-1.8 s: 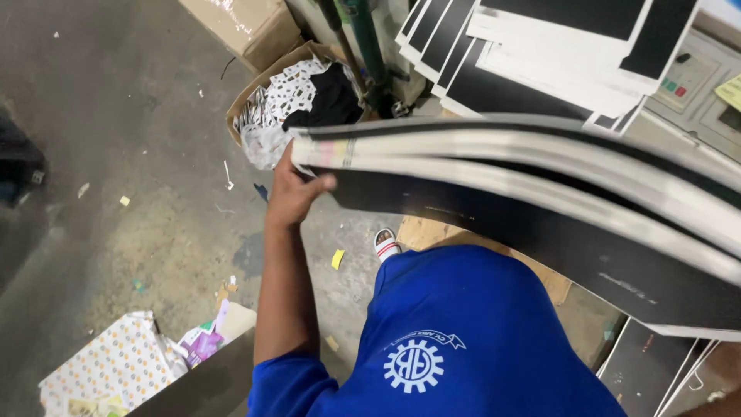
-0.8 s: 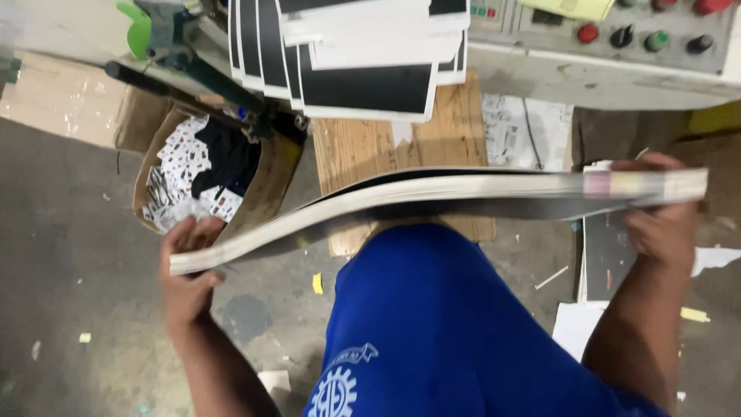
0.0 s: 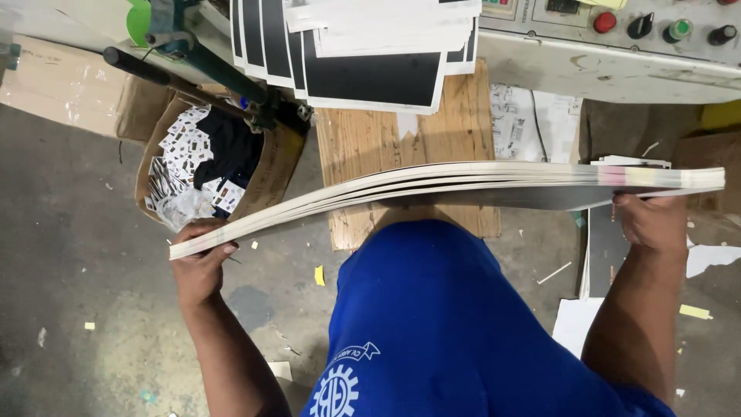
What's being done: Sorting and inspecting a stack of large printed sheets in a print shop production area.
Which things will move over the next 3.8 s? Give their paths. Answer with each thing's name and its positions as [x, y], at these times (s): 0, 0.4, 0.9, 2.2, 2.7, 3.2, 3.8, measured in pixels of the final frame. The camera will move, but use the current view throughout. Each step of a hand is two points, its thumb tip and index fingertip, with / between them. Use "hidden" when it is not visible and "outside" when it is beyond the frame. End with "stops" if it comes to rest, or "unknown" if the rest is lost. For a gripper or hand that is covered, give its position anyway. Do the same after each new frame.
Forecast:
stack of long black printed sheets with white borders: [446, 185] [445, 184] [434, 185] [446, 160] [411, 160] [422, 152] [404, 195]
left hand: [234, 250]/[215, 231] [233, 248]/[211, 231] [227, 243]/[206, 224] [241, 204]/[195, 179] [253, 193]/[215, 181] [247, 195]/[219, 178] [257, 188]/[246, 207]
right hand: [624, 198]/[633, 178] [620, 195]/[634, 174] [624, 190]/[647, 165] [611, 173]/[625, 176] unknown

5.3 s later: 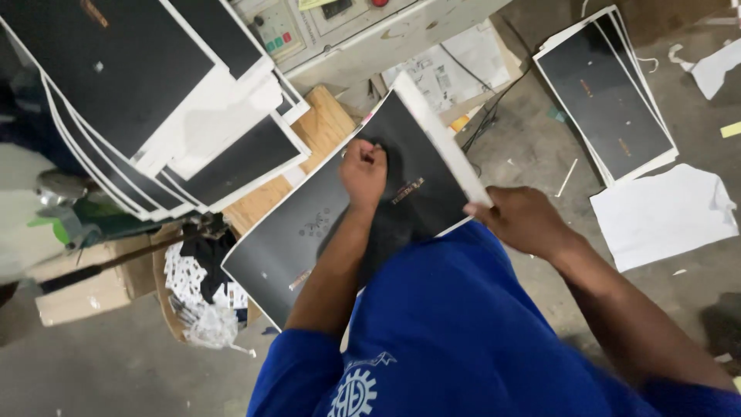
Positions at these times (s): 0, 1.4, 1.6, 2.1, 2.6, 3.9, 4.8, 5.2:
stack of long black printed sheets with white borders: [353, 208] [355, 224] stops
left hand: [378, 149]/[372, 152] [417, 141]/[397, 140] [416, 141]/[399, 142] [392, 151]/[384, 117] [406, 130]/[392, 130] [407, 129]/[382, 123] [390, 144]/[341, 105] [404, 131]/[380, 127]
right hand: [469, 215]/[494, 217] [479, 230]/[483, 231] [479, 228]/[483, 236] [485, 224]/[488, 233] [490, 225]/[488, 243] [483, 229]/[483, 234] [480, 234]/[487, 236] [477, 240]/[481, 237]

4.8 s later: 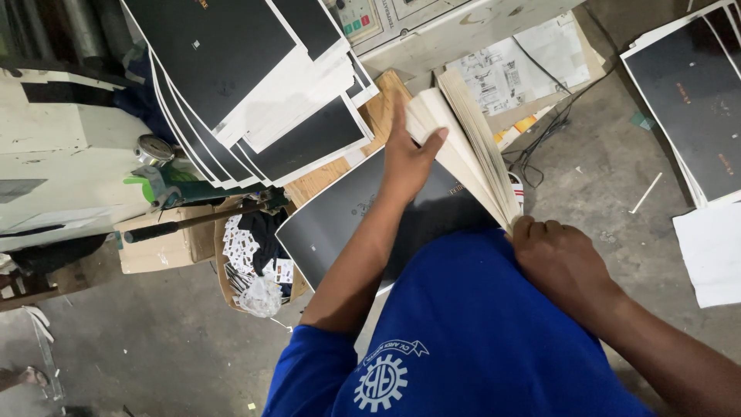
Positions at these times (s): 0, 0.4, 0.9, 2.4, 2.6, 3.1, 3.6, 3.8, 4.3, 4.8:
left hand: [442, 136]/[396, 92] [460, 123]/[432, 117] [455, 126]/[433, 119] [460, 116]/[432, 112] [456, 120]/[432, 111] [453, 119]/[430, 106] [456, 121]/[427, 116] [456, 122]/[430, 116] [442, 126]/[404, 74] [452, 120]/[428, 119]
right hand: [526, 237]/[534, 240] [522, 243]/[527, 240] [520, 242]/[529, 239] [520, 246]/[521, 232] [521, 245]/[526, 235] [520, 244]/[529, 239] [518, 247]/[523, 241] [522, 243]/[525, 236] [521, 239]/[528, 236] [518, 248]/[518, 233]

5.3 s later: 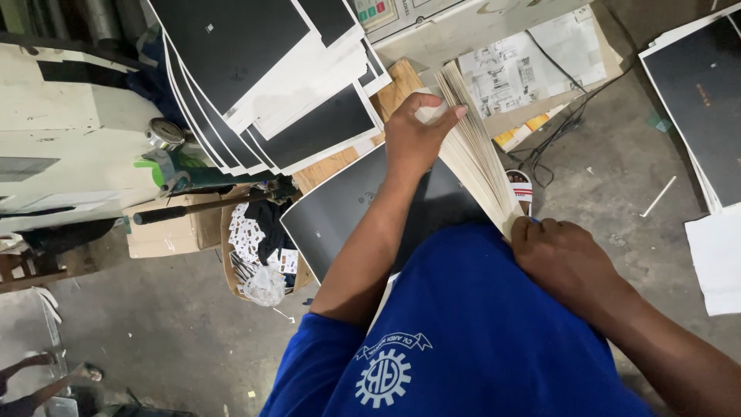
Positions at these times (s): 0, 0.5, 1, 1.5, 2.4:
left hand: [463, 113]/[440, 112] [444, 115]/[439, 109] [459, 115]/[436, 114] stops

